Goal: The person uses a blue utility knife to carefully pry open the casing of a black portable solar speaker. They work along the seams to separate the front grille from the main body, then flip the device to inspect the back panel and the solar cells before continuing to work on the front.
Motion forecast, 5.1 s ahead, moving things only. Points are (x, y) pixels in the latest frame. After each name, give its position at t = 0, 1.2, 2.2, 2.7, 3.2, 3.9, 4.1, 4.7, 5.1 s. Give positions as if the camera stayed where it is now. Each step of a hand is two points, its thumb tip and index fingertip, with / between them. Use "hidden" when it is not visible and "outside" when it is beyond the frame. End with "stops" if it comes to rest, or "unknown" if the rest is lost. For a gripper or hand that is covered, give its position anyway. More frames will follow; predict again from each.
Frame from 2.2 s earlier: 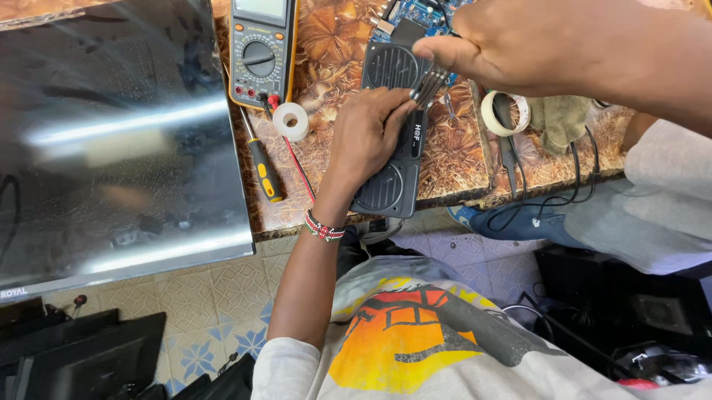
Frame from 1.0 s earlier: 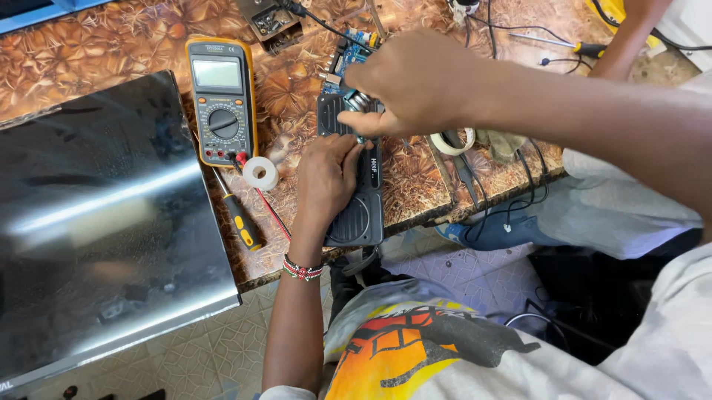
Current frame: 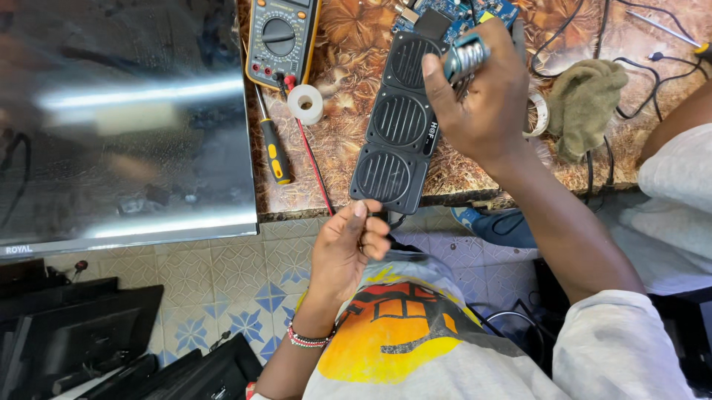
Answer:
blue folding hex key tool: (464, 60) (427, 243) (421, 153) (449, 137) (488, 127) (468, 128) (467, 129) (456, 134) (423, 138)
left hand: (359, 207)/(380, 210) (394, 226)/(408, 222) (365, 204)/(359, 205) (383, 188)/(377, 175) (416, 169)/(405, 152) (415, 170)/(402, 156) (414, 170)/(401, 156) (416, 169)/(402, 155) (415, 158)/(413, 158)
right hand: (431, 58)/(451, 75) (401, 224)/(400, 214) (404, 155)/(419, 171) (431, 149)/(430, 149) (478, 136)/(510, 101) (459, 138)/(483, 105) (457, 140)/(480, 109) (444, 144)/(465, 101) (440, 166)/(410, 115)

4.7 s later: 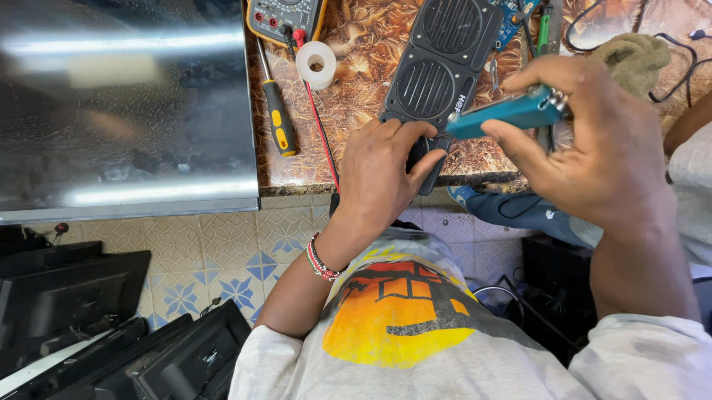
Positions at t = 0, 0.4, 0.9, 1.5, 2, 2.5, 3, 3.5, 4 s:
blue folding hex key tool: (506, 114) (474, 118) (475, 121) (480, 122) (484, 120) (478, 126) (498, 102) (512, 90) (521, 117)
left hand: (445, 150)/(429, 133) (448, 139)/(445, 138) (447, 142)/(438, 147) (445, 144)/(455, 136) (437, 141)/(450, 138) (447, 144)/(428, 159) (447, 142)/(455, 127) (409, 137)/(406, 104) (352, 178)/(355, 147)
right hand: (488, 125)/(523, 76) (491, 152)/(461, 89) (594, 89)/(479, 95) (483, 151)/(548, 102) (461, 149)/(563, 107) (472, 162)/(513, 104) (478, 140)/(556, 88) (477, 106)/(477, 113) (493, 114)/(493, 113)

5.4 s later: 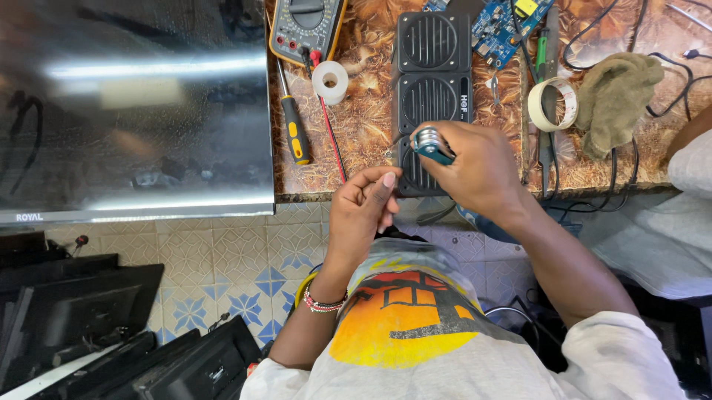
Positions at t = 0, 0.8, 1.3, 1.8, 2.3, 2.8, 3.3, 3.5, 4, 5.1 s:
blue folding hex key tool: (432, 147) (489, 93) (480, 112) (472, 111) (468, 115) (451, 113) (450, 115) (444, 119) (444, 117) (450, 114)
left hand: (390, 177)/(398, 170) (409, 164)/(401, 140) (407, 150)/(409, 141) (407, 154)/(408, 139) (407, 155)/(408, 139) (415, 140)/(411, 131) (412, 141)/(421, 135) (412, 141)/(424, 138) (409, 145)/(422, 147) (411, 147)/(421, 141)
right hand: (420, 144)/(416, 125) (466, 116)/(464, 105) (478, 116)/(488, 88) (471, 122)/(483, 89) (466, 123)/(475, 92) (406, 118)/(495, 105) (445, 100)/(537, 93) (544, 105)/(455, 103) (449, 156)/(506, 107) (434, 143)/(504, 102)

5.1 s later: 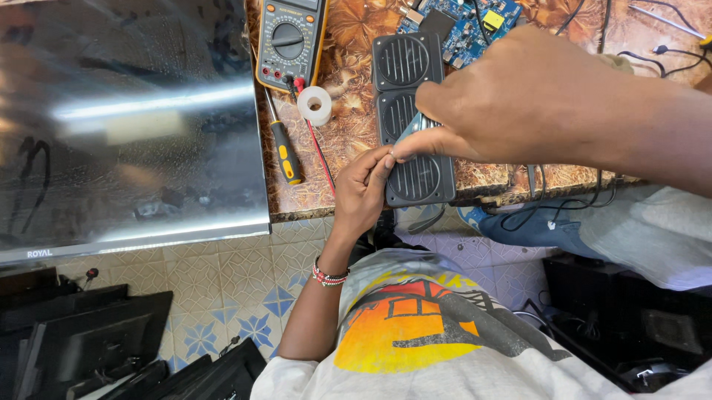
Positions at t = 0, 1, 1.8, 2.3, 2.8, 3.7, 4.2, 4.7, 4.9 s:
black portable solar speaker: (413, 119) (412, 116) (416, 117) (424, 114) (420, 113) (409, 121) (403, 138) (388, 142) (387, 143)
blue folding hex key tool: (417, 127) (419, 121) (367, 188) (483, 114) (474, 154) (465, 181) (476, 194) (475, 183) (447, 164)
left hand: (390, 160)/(401, 153) (408, 188)/(378, 152) (427, 173)/(408, 145) (443, 178)/(381, 134) (449, 175)/(388, 126) (449, 197)/(390, 153) (420, 209)/(401, 182) (405, 228)/(373, 171) (402, 232)/(371, 178)
right hand: (405, 154)/(465, 112) (386, 145)/(380, 139) (358, 183)/(375, 159) (458, 130)/(455, 126) (454, 166)/(458, 168) (458, 191)/(457, 211) (456, 203)/(457, 223) (445, 196)/(453, 175) (412, 184)/(442, 153)

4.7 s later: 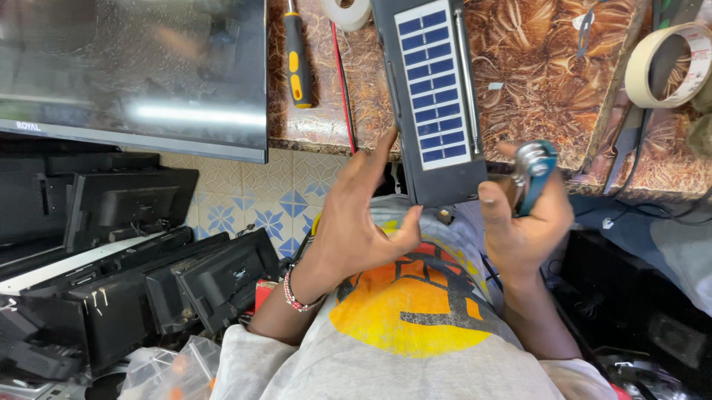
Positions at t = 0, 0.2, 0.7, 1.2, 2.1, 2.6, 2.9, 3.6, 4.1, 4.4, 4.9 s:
black portable solar speaker: (428, 87) (410, 86) (381, 81) (386, 78) (400, 83) (404, 83) (415, 84) (437, 63) (419, 65) (427, 72) (457, 51)
blue folding hex key tool: (533, 176) (502, 141) (484, 134) (484, 134) (499, 133) (502, 168) (502, 194) (496, 199) (490, 198) (536, 176) (620, 194)
left hand: (416, 213)/(394, 128) (412, 214)/(390, 135) (413, 215)/(384, 140) (409, 212)/(389, 140) (429, 217)/(387, 146) (408, 215)/(386, 132) (396, 210)/(398, 142) (429, 172)/(480, 162) (447, 167)/(485, 156) (444, 239)/(458, 129) (450, 185)/(462, 125)
right hand: (485, 183)/(506, 153) (444, 157)/(502, 122) (432, 154)/(476, 115) (432, 153)/(478, 115) (438, 155)/(494, 125) (454, 190)/(502, 152) (406, 213)/(531, 169) (417, 197)/(516, 175) (415, 198)/(504, 179) (486, 190)/(518, 166) (621, 201)/(583, 183)

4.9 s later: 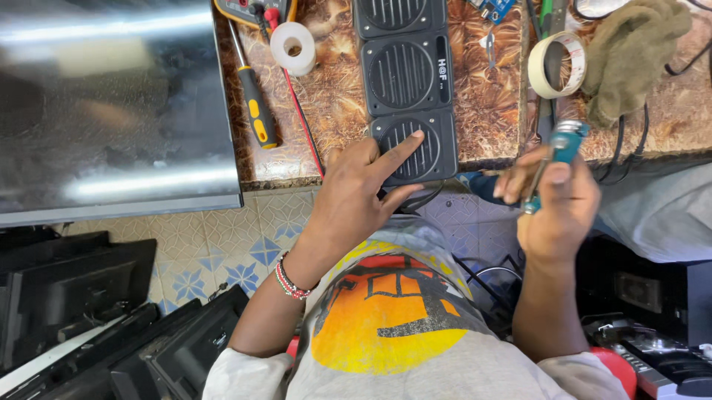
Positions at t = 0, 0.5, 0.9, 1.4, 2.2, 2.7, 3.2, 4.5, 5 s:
black portable solar speaker: (406, 76) (405, 75) (400, 74) (395, 77) (396, 89) (396, 89) (396, 89) (407, 86) (409, 84)
blue folding hex key tool: (554, 164) (560, 43) (524, 38) (488, 76) (482, 79) (492, 93) (514, 101) (485, 108) (488, 103)
left hand: (420, 189)/(418, 136) (418, 187)/(417, 137) (419, 190)/(415, 134) (417, 190)/(414, 135) (324, 106)/(316, 107) (310, 82)/(328, 73) (314, 101)/(332, 62) (435, 126)/(416, 137) (449, 130)/(432, 127)
right hand: (556, 169)/(525, 164) (538, 31)/(530, 21) (498, 31)/(498, 21) (524, 30)/(443, 102) (549, 59)/(502, 35) (530, 98)/(523, 54) (586, 102)/(529, 39) (514, 122)/(485, 66) (496, 130)/(516, 61)

